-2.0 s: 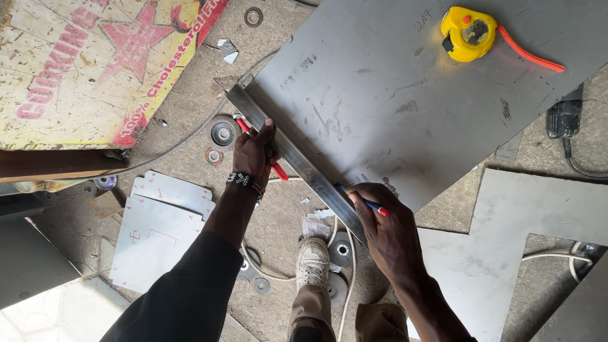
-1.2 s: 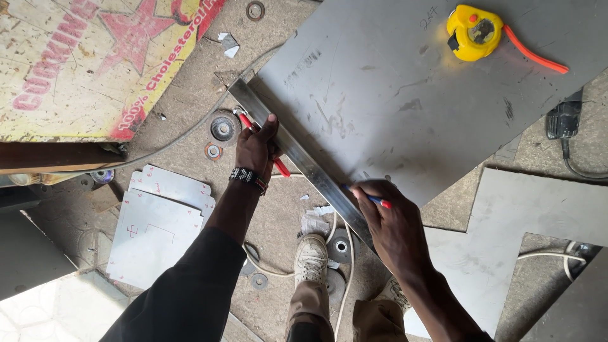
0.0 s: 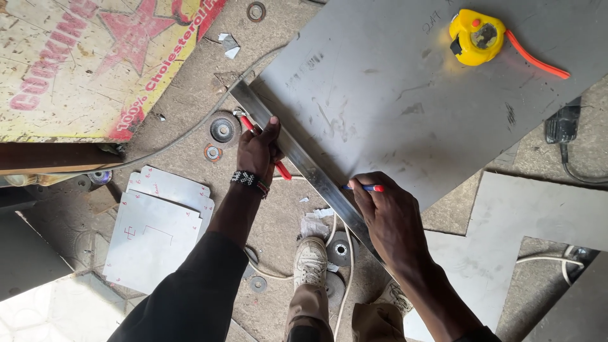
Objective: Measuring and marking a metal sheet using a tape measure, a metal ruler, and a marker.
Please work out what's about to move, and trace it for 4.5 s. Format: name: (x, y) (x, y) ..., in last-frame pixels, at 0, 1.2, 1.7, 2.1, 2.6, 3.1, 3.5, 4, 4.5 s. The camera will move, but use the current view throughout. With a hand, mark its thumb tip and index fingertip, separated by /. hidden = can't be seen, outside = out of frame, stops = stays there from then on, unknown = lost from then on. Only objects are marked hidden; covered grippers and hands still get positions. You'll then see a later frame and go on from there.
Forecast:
square metal straightedge bar: (312, 171) (318, 185) (323, 181) (323, 182) (324, 183) (323, 183) (315, 171) stops
blue pencil with red end: (363, 188) (294, 79) (305, 75) (312, 70) (313, 72) (329, 81) (372, 187) (377, 198) (379, 193)
right hand: (353, 184)/(351, 184) (287, 70)/(279, 79) (298, 70)/(289, 79) (305, 64)/(296, 74) (308, 66)/(298, 75) (318, 76)/(304, 77) (340, 215)/(355, 186) (348, 226)/(357, 199) (358, 216)/(365, 189)

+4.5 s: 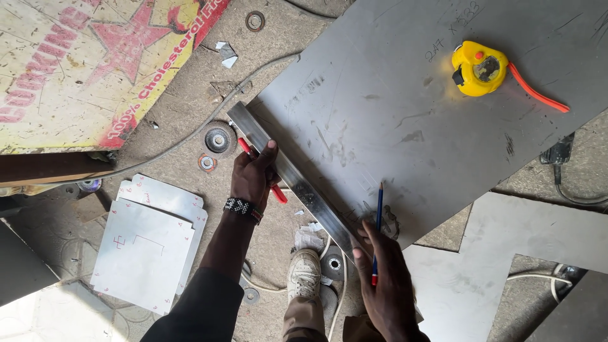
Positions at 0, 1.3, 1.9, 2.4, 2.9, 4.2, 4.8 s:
blue pencil with red end: (378, 228) (344, 191) (372, 218) (374, 218) (389, 240) (263, 105) (271, 115)
left hand: (274, 142)/(263, 168) (274, 143)/(261, 168) (273, 143)/(260, 167) (274, 143)/(261, 168) (274, 142)/(261, 168) (273, 146)/(274, 159) (273, 146)/(272, 160)
right hand: (357, 252)/(364, 222) (328, 237)/(329, 205) (347, 262)/(361, 236) (348, 261)/(362, 237) (374, 243)/(372, 225) (257, 102)/(254, 107) (264, 107)/(265, 117)

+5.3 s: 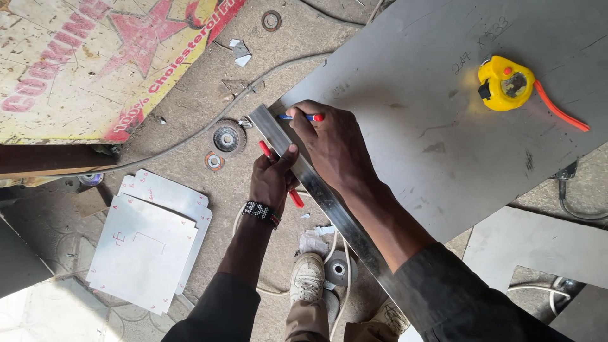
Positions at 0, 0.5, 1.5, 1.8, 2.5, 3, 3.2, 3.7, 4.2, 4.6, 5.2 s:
square metal straightedge bar: (333, 211) (331, 208) (333, 214) (329, 212) (333, 228) (408, 228) (447, 222) (472, 201) (530, 170) (560, 105) (451, 67)
blue pencil with red end: (300, 118) (304, 125) (332, 161) (424, 207) (417, 256) (536, 260) (601, 243) outside outside outside outside
red marker: (281, 174) (279, 173) (281, 175) (282, 176) (279, 219) (328, 258) (341, 255) (355, 269) (462, 84) (601, 2) (537, 15)
left hand: (295, 150)/(293, 162) (295, 149)/(293, 162) (297, 146)/(293, 161) (297, 147)/(289, 165) (275, 180)/(277, 209) (307, 213)/(337, 229) (338, 209)/(343, 229) (369, 218)/(363, 232) (475, 53)/(487, 62) outside (582, 9)/(524, 28)
right hand: (295, 110)/(292, 122) (299, 119)/(299, 133) (325, 158)/(331, 172) (406, 204)/(387, 193) (418, 317)/(420, 285) (541, 320)/(532, 293) outside/(593, 279) outside outside outside outside

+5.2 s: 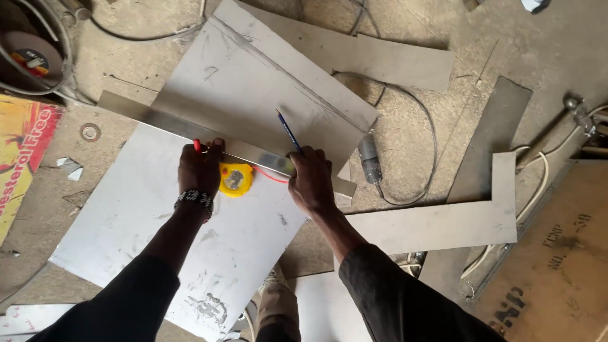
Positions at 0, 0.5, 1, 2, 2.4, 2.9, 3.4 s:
square metal straightedge bar: (228, 147) (422, 119) (462, 146) stops
blue pencil with red end: (290, 133) (448, 145) (471, 197) (503, 271) (495, 287) (529, 335) (475, 318)
red marker: (199, 148) (281, 161) (416, 185) (471, 201) (481, 191) (524, 154) (463, 175)
long wide steel strip: (470, 195) (470, 195) (470, 195) (467, 255) (465, 259) (511, 285) (465, 271)
zigzag sheet metal offcut: (418, 228) (418, 228) (418, 228) (470, 233) (493, 230) (480, 243) (480, 243)
left hand: (221, 140)/(205, 151) (290, 152)/(296, 150) (429, 185)/(430, 184) (480, 208)/(471, 208) (491, 197)/(487, 197) (556, 154)/(552, 151) (482, 170)/(478, 175)
right hand: (300, 174)/(289, 161) (420, 153)/(421, 157) (478, 251)/(483, 255) (481, 268)/(478, 264) (471, 287)/(470, 292) (501, 333)/(494, 327) (452, 309)/(458, 313)

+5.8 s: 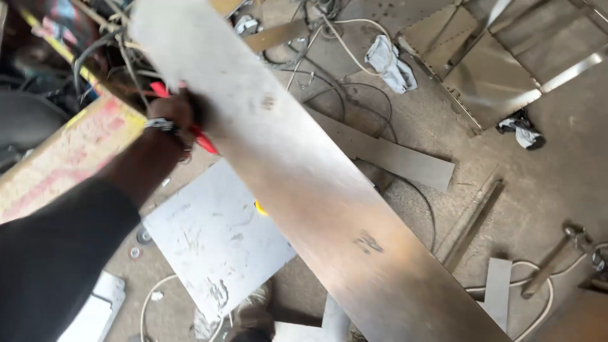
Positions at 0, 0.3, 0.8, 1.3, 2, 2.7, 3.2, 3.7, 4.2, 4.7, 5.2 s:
blue pencil with red end: hidden (511, 209) (435, 138) (310, 106) (266, 104) (283, 107) (266, 139) (257, 154) (255, 152) (267, 136) hidden
red marker: (184, 118) (93, 223) (107, 320) (100, 330) (143, 308) (190, 286) (234, 221) (229, 215) (176, 245) (187, 282) (185, 288)
long wide steel strip: (318, 195) (315, 234) (297, 236) (234, 213) (219, 190) (231, 189) (215, 190) (216, 191) (216, 192) (232, 199) (237, 201)
left hand: (181, 82)/(178, 107) (77, 187)/(95, 215) (86, 296)/(99, 308) (77, 314)/(89, 325) (137, 292)/(133, 291) (177, 267)/(182, 281) (232, 226)/(227, 216) (228, 215)/(232, 217) (183, 244)/(177, 245) (170, 271)/(179, 278) (170, 277)/(181, 286)
right hand: (518, 336)/(532, 339) (498, 265)/(509, 270) (430, 186)/(436, 172) (310, 143)/(318, 136) (265, 124)/(268, 120) (276, 126)/(280, 108) (262, 165)/(260, 162) (253, 174)/(246, 166) (264, 172)/(246, 157) (271, 160)/(260, 148) (337, 117)/(350, 120)

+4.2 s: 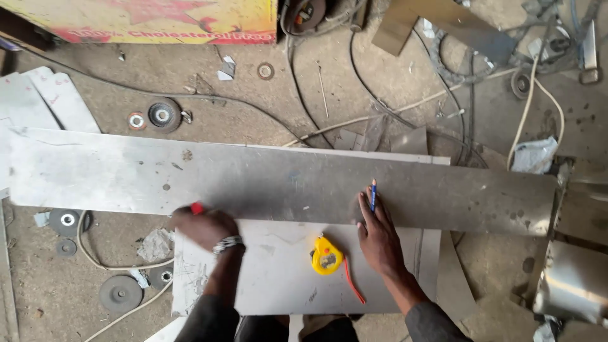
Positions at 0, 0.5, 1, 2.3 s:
blue pencil with red end: (373, 197) (405, 195) hidden (453, 159)
red marker: (197, 209) (171, 225) (164, 233) (169, 234)
left hand: (205, 212)/(198, 211) (161, 201)/(165, 213) (157, 209)/(161, 226) (157, 206)/(161, 219)
right hand: (360, 227)/(360, 195) (381, 223)/(382, 196) (468, 217)/(470, 226) (423, 184)/(433, 168)

